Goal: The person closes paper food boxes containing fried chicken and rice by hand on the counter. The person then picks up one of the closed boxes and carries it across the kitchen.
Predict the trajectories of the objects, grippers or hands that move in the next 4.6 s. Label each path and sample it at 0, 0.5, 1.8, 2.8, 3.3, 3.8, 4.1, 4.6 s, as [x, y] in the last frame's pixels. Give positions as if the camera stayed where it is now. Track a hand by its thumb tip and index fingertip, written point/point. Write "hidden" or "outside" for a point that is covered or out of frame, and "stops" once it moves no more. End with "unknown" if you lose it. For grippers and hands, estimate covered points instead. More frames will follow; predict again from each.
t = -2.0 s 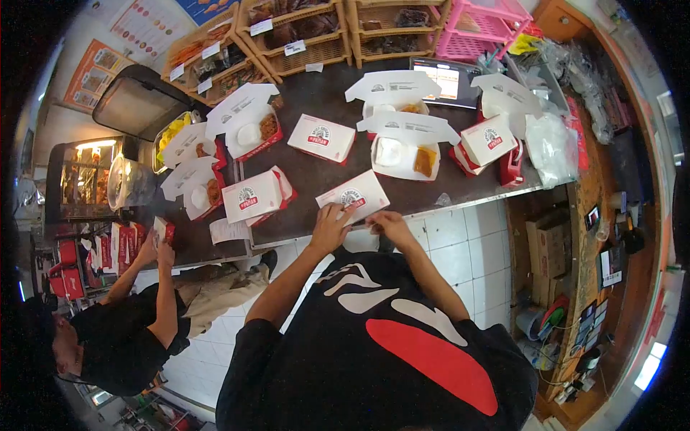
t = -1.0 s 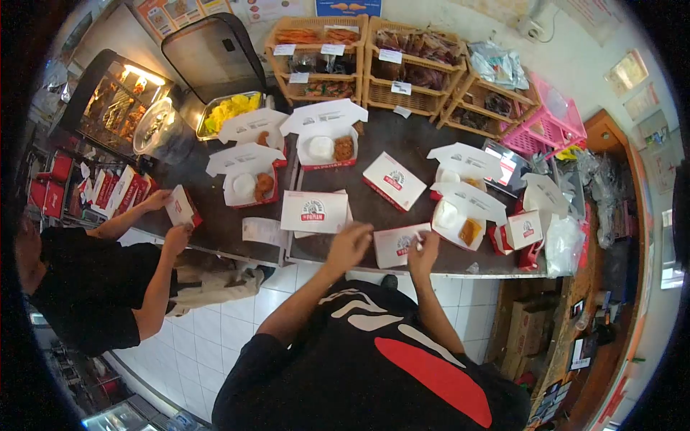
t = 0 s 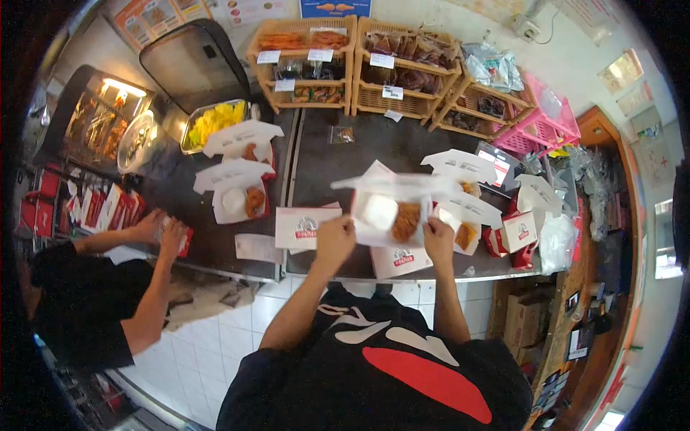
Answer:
white and red paper food box: [389, 218] [411, 255] [413, 256] [411, 254] [409, 253] [409, 254] [403, 256] [410, 255]
yellow-orange sauce packet: [465, 235] [465, 235] [465, 235] [459, 236] [457, 241] [454, 258] [434, 266] hidden
left hand: [351, 223]/[349, 225] [378, 252]/[375, 255] [377, 249]/[376, 245] [375, 253]/[371, 246] [374, 252]/[369, 246] [374, 252]/[371, 246] [374, 250]/[372, 244] [392, 251]/[379, 232]
right hand: [425, 223]/[427, 224] [440, 210]/[442, 205] [445, 240]/[444, 249] [467, 231]/[467, 230] [467, 231]/[469, 232] [465, 252]/[466, 249] [442, 245]/[446, 235] [428, 253]/[443, 234]

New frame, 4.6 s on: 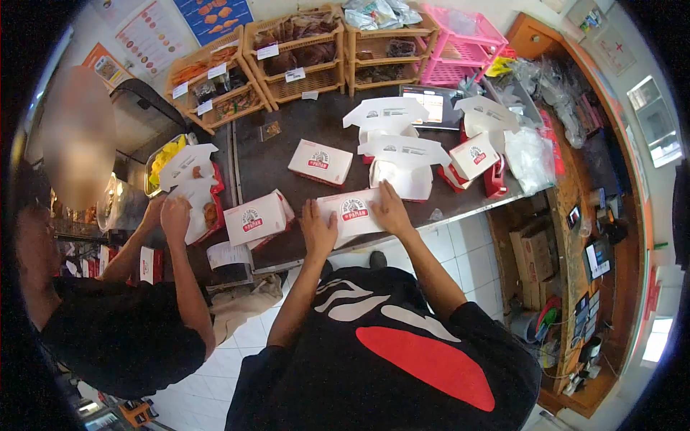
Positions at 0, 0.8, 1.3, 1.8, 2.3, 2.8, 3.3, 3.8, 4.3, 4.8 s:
left hand: [331, 215]/[313, 201] [317, 214]/[307, 204] [336, 218]/[302, 206] [329, 210]/[315, 205] [325, 214]/[321, 214] [326, 216]/[321, 218] [326, 220]/[318, 215] [346, 245]/[347, 204] [339, 239]/[344, 213] [329, 235]/[337, 218]
right hand: [370, 206]/[382, 183] [396, 192]/[394, 183] [358, 213]/[392, 188] [366, 205]/[381, 200] [368, 203]/[386, 202] [368, 203]/[385, 205] [368, 207]/[383, 194] [372, 236]/[359, 200] [372, 235]/[362, 208] [378, 241]/[362, 215]

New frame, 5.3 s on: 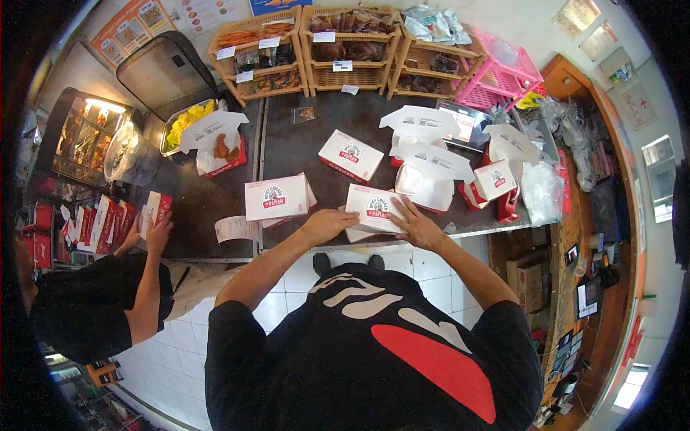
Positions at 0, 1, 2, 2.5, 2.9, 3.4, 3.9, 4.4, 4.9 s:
white and red paper food box: [361, 234] [361, 234] [361, 234] [361, 234] [361, 234] [361, 234] [378, 209] [387, 207] [410, 217]
white and red paper food box: [376, 208] [379, 209] [383, 208] [382, 209] [384, 207] [356, 151] [354, 144] stops
left hand: [344, 227]/[358, 220] [369, 232]/[375, 224] [382, 231]/[389, 213] [378, 233]/[393, 224] [375, 231]/[384, 214] [349, 158]/[327, 144] [366, 236]/[359, 202] [388, 225]/[377, 191] [386, 225]/[399, 194]
right hand: [397, 239]/[387, 214] [519, 209]/[522, 209] [434, 233]/[425, 233] [390, 236]/[384, 235] [421, 227]/[421, 228] [382, 168]/[387, 159] [395, 229]/[395, 213] [405, 233]/[402, 224] [398, 245]/[398, 232]

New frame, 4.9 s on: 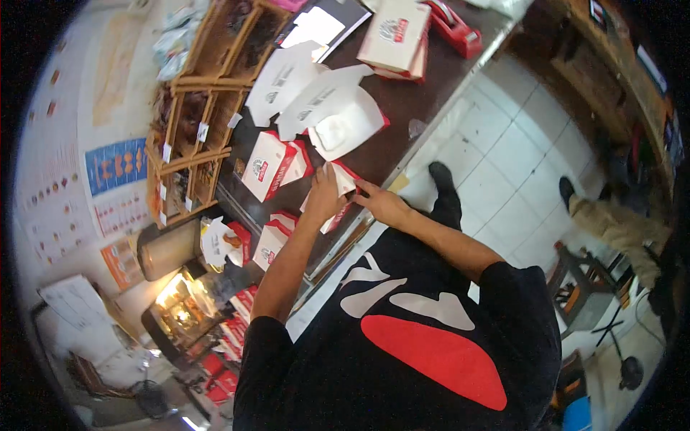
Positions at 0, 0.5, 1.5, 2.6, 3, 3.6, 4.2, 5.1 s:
white and red paper food box: [332, 195] [335, 195] [315, 209] [313, 222] [315, 223] [308, 233] [139, 316] [110, 421]
left hand: [345, 198]/[326, 163] [334, 193]/[322, 161] [340, 196]/[324, 169] [319, 199]/[315, 186] [317, 196]/[318, 190] [308, 213]/[303, 193] [130, 281]/[100, 254] unknown
right hand: [369, 206]/[357, 197] [360, 202]/[349, 195] [361, 197]/[353, 195] [335, 200]/[333, 196] [334, 199]/[328, 196] [323, 218]/[314, 214] [148, 296]/[133, 302] [162, 404]/[158, 421]

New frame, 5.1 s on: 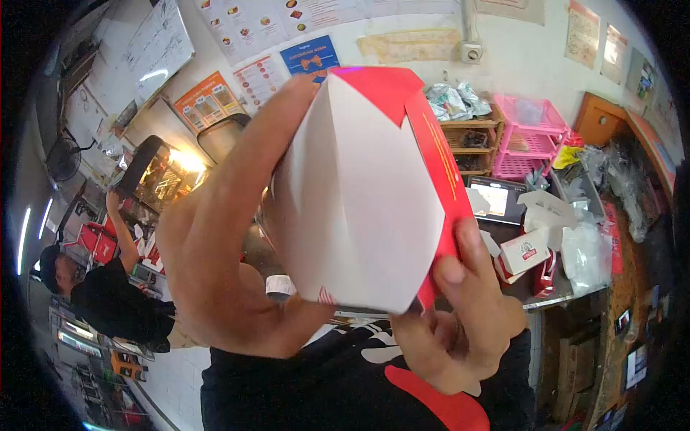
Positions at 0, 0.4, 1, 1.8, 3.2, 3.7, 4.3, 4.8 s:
white and red paper food box: [367, 192] [396, 228] [393, 288] [391, 283] [381, 291] [381, 291] [377, 292] [371, 295]
left hand: [329, 249]/[289, 77] [369, 268]/[362, 175] [405, 302]/[409, 273] [410, 301]/[404, 273] [321, 334]/[323, 331] [345, 324]/[346, 324] [381, 352]/[390, 362] [359, 379]/[366, 378]
right hand: [401, 290]/[405, 300] [408, 306]/[408, 299] [426, 308]/[425, 300] [432, 316]/[441, 296] [158, 295]/[171, 293] [338, 252]/[331, 240] [396, 308]/[375, 275] [381, 307]/[363, 273]

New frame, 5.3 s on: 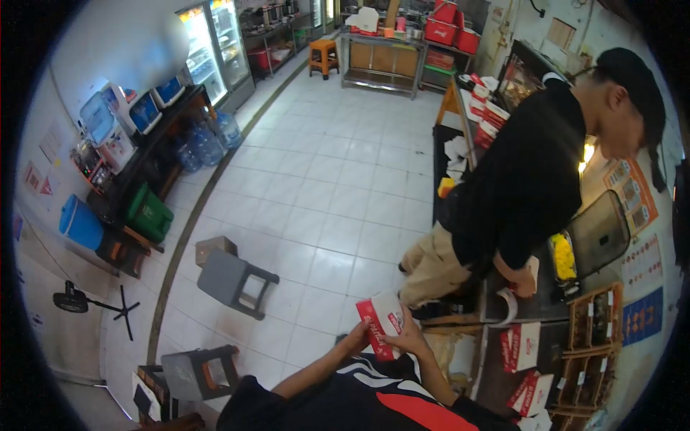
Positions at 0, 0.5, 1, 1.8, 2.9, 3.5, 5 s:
white and red paper food box: [383, 322] [324, 213] [331, 105] [328, 25] outside outside [260, 25]
left hand: [365, 320]/[383, 320] [310, 213]/[322, 211] [323, 105]/[330, 109] [320, 26]/[322, 28] [283, 2]/outside outside [256, 22]/[255, 26]
right hand: [379, 338]/[404, 304] [335, 220]/[337, 196] [347, 98]/[346, 91] [343, 19]/[342, 18] outside outside [263, 28]/[263, 29]

